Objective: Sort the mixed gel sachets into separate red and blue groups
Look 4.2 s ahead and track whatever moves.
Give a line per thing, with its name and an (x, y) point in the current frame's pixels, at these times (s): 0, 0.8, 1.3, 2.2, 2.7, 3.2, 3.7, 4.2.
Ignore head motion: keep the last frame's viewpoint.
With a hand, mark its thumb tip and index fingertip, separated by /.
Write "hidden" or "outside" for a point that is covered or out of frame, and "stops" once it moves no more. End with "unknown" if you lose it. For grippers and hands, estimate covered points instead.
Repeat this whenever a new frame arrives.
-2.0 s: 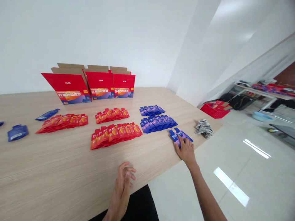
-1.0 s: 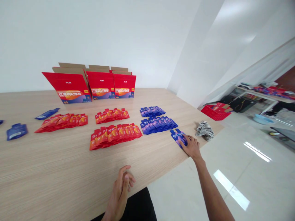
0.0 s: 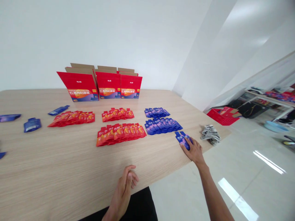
blue gel sachet: (2, 155) (2, 155) outside (90, 175) (104, 174) (126, 174) (144, 173) (176, 141)
left hand: (130, 173)/(135, 169) (19, 171)/(25, 166) (5, 160)/outside (95, 192)/(93, 175) (108, 197)/(106, 178) unknown
right hand: (182, 144)/(185, 138) (155, 163)/(157, 151) (147, 167)/(148, 158) (181, 146)/(184, 139) (178, 149)/(178, 142) (140, 200)/(137, 181) (146, 187)/(149, 166) (176, 145)/(179, 139)

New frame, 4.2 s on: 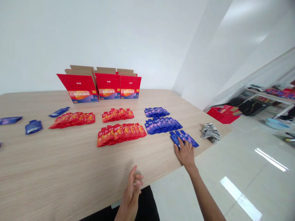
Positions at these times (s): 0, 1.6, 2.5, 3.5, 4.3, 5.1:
blue gel sachet: outside outside hidden (124, 170) (169, 140) (169, 141)
left hand: (136, 178)/(135, 167) (111, 166)/(114, 161) unknown
right hand: (176, 144)/(179, 137) (171, 147)/(175, 141) (143, 172)/(142, 167) (123, 188)/(127, 165) (169, 143)/(170, 138) (167, 146)/(171, 139)

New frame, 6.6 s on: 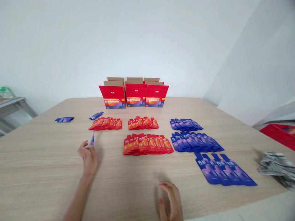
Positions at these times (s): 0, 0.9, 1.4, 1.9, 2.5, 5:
blue gel sachet: (92, 141) (182, 192) (237, 170) (231, 166) (231, 170) (233, 169)
blue gel sachet: (65, 120) (65, 120) (65, 120) (65, 120) (65, 120) (100, 164)
left hand: (92, 146)/(89, 141) (168, 202)/(170, 191) (161, 189)/(168, 189) (161, 188)/(169, 189) (140, 175)/(143, 175) (108, 166)/(92, 157)
right hand: (161, 194)/(159, 186) (176, 205)/(176, 182) (229, 172)/(233, 162) (228, 167)/(231, 162) (224, 173)/(227, 166) (144, 197)/(140, 187)

